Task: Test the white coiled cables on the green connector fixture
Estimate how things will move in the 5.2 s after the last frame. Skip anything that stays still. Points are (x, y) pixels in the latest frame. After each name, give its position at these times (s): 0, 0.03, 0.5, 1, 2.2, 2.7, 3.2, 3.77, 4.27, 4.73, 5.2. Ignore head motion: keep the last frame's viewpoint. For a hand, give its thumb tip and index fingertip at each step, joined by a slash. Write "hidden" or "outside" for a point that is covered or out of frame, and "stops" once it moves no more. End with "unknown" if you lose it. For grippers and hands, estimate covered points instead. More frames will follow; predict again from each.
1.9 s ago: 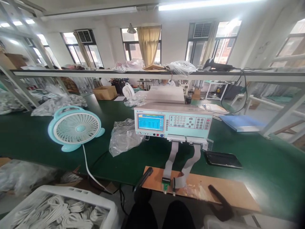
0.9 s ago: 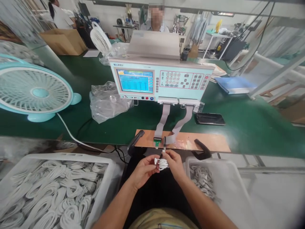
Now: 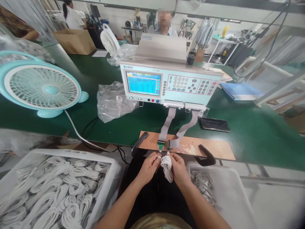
white coiled cable: hidden hidden hidden hidden hidden hidden (135, 184) (157, 176) (156, 186) (160, 185) hidden
left hand: (161, 158)/(163, 164) (161, 158)/(163, 164) (160, 155)/(160, 163) (160, 154)/(162, 161) (139, 168)/(140, 169) unknown

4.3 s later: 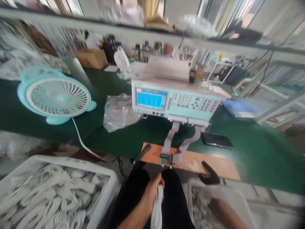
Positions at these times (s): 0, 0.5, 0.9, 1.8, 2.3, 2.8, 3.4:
white coiled cable: (157, 207) (161, 206) hidden hidden (173, 188) stops
right hand: (205, 204)/(210, 206) (168, 217)/(156, 213) unknown

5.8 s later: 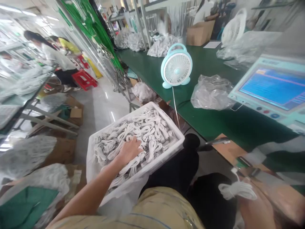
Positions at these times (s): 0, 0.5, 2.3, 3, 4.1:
white coiled cable: hidden (161, 156) (220, 199) (238, 193) (239, 189)
left hand: (142, 149)/(142, 144) (167, 145)/(168, 144) unknown

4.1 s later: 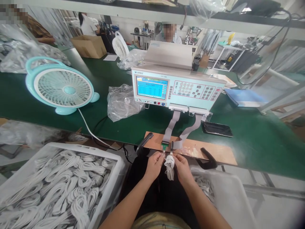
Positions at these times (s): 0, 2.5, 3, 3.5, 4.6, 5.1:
white coiled cable: hidden hidden hidden hidden (171, 179) (170, 169)

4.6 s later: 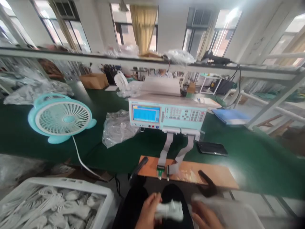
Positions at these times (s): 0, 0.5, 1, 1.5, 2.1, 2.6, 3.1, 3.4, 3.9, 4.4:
white coiled cable: (169, 211) (167, 197) (164, 210) (163, 202) (160, 206) (169, 196) (167, 196) (168, 196) (165, 193) (166, 193)
left hand: (161, 191)/(160, 200) (164, 203)/(162, 206) (162, 204)/(163, 208) (160, 193)/(160, 197) (165, 190)/(162, 191) (166, 184)/(166, 186) (164, 186)/(165, 187) (161, 189)/(160, 198) (159, 180)/(161, 188) (160, 180)/(162, 188)

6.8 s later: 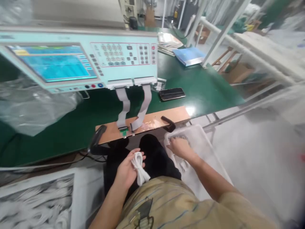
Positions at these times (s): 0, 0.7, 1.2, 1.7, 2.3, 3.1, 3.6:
white coiled cable: (140, 168) (134, 175) (131, 160) (132, 151) (133, 151) (129, 150) (130, 149)
left hand: (136, 155)/(138, 151) (137, 158)/(138, 155) (132, 169)/(133, 167) (126, 151)/(128, 148) (126, 147)/(129, 147) (122, 141)/(126, 145) (116, 149)/(121, 149)
right hand: (164, 149)/(166, 149) (137, 180)/(132, 180) (134, 156)/(134, 158) (130, 141)/(131, 144) (129, 140)/(131, 143) (128, 139)/(129, 143) (130, 140)/(132, 138)

